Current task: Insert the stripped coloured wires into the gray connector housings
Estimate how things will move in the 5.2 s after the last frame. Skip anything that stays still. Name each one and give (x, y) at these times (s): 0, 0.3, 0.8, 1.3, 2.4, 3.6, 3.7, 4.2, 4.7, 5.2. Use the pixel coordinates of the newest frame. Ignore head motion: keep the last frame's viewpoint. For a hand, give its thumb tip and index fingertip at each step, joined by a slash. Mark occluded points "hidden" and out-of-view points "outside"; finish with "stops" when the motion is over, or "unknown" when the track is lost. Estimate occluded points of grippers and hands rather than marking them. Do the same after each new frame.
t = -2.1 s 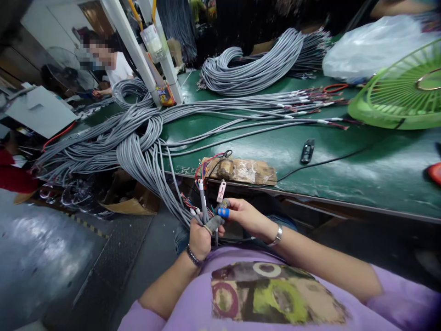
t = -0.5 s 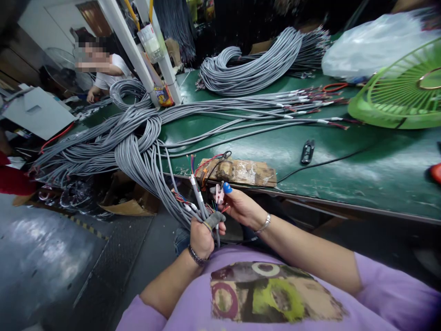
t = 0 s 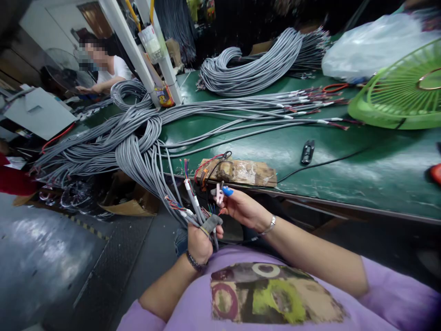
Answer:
right hand: (225, 187)/(219, 195) (226, 192)/(219, 200) (218, 213)/(223, 219) (218, 217)/(223, 218) (217, 216)/(222, 219) (224, 205)/(224, 209) (227, 191)/(222, 200) (225, 183)/(215, 194) (225, 186)/(218, 196) (223, 188)/(223, 197)

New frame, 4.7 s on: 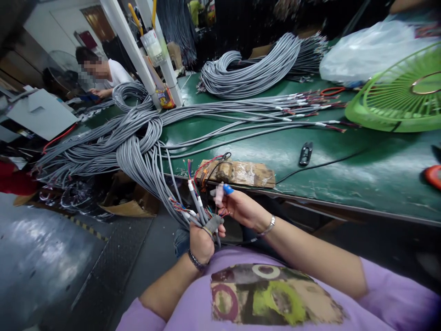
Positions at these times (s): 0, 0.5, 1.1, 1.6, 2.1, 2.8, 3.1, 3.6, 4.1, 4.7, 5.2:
left hand: (218, 215)/(220, 222) (218, 210)/(220, 217) (221, 210)/(222, 215) (214, 214)/(216, 219) (219, 209)/(220, 215) (220, 207)/(223, 215) (218, 213)/(220, 219) (223, 221)/(223, 227) (216, 217)/(218, 224) (218, 210)/(220, 217) (221, 209)/(222, 216)
right hand: (224, 186)/(218, 196) (222, 188)/(222, 197) (226, 182)/(216, 193) (223, 189)/(218, 196) (223, 186)/(209, 195) (223, 186)/(210, 194) (227, 184)/(217, 194) (219, 217)/(221, 220) (219, 215)/(224, 219) (225, 186)/(218, 200) (225, 184)/(212, 194)

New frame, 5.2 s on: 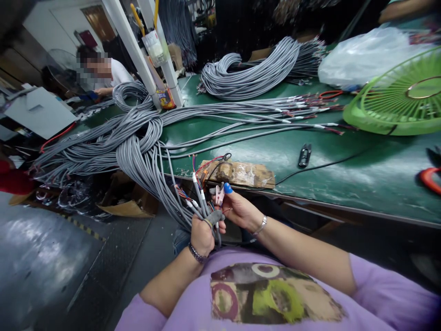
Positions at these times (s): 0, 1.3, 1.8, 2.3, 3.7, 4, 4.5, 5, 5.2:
bundle of gray cables with coloured wire ends: (139, 154) (139, 155) (139, 154) (139, 155) (138, 156) (139, 157) (139, 158) (136, 163) (137, 164)
left hand: (221, 209)/(222, 216) (221, 214)/(222, 219) (222, 206)/(223, 211) (222, 211)/(222, 217) (218, 208)/(218, 214) (220, 209)/(220, 214) (219, 220)/(220, 220) (228, 243)/(230, 243) (219, 240)/(226, 246)
right hand: (225, 184)/(213, 194) (226, 188)/(220, 202) unknown

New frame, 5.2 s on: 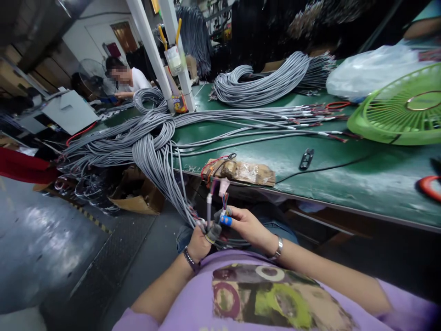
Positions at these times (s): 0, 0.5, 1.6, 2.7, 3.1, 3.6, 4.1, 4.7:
left hand: (220, 226)/(226, 234) (222, 218)/(224, 214) (226, 210)/(225, 221) (230, 217)/(226, 224) (220, 210)/(219, 217) (228, 217)/(224, 225) (224, 213)/(221, 223) (227, 216)/(223, 224)
right hand: (221, 219)/(222, 224) (215, 230)/(219, 234) (228, 209)/(231, 211) (221, 208)/(226, 213) (230, 196)/(230, 208) (221, 210)/(227, 213) (228, 201)/(228, 207) (227, 206)/(229, 209)

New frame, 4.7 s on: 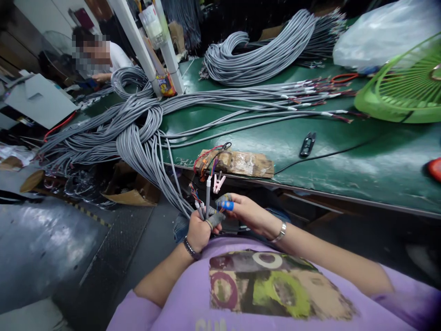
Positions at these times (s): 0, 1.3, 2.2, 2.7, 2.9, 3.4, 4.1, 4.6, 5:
left hand: (222, 213)/(219, 221) (213, 206)/(212, 212) (218, 208)/(213, 216) (221, 200)/(215, 206) (222, 201)/(216, 207) (218, 203)/(214, 212) (220, 199)/(217, 209) (217, 203)/(214, 213) (215, 199)/(213, 209)
right hand: (222, 203)/(225, 205) (217, 210)/(224, 213) (225, 179)/(218, 190) (224, 170)/(217, 182) (224, 170)/(217, 181) (221, 177)/(217, 185) (220, 173)/(215, 180) (222, 173)/(216, 185) (219, 178)/(218, 187)

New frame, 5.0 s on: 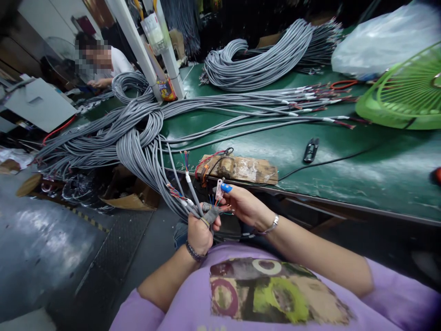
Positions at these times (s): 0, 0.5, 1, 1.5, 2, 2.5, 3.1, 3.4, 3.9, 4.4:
left hand: (217, 207)/(215, 217) (219, 206)/(216, 216) (220, 206)/(218, 216) (222, 204)/(219, 216) (219, 207)/(217, 218) (218, 212)/(217, 221) (222, 217)/(219, 227) stops
right hand: (221, 185)/(221, 194) (226, 180)/(216, 191) (225, 179)/(217, 189) (226, 179)/(214, 189) (228, 179)/(217, 190) (222, 190)/(216, 199) (222, 215)/(226, 215) (226, 206)/(230, 206) (219, 219)/(226, 220) (220, 217)/(226, 219)

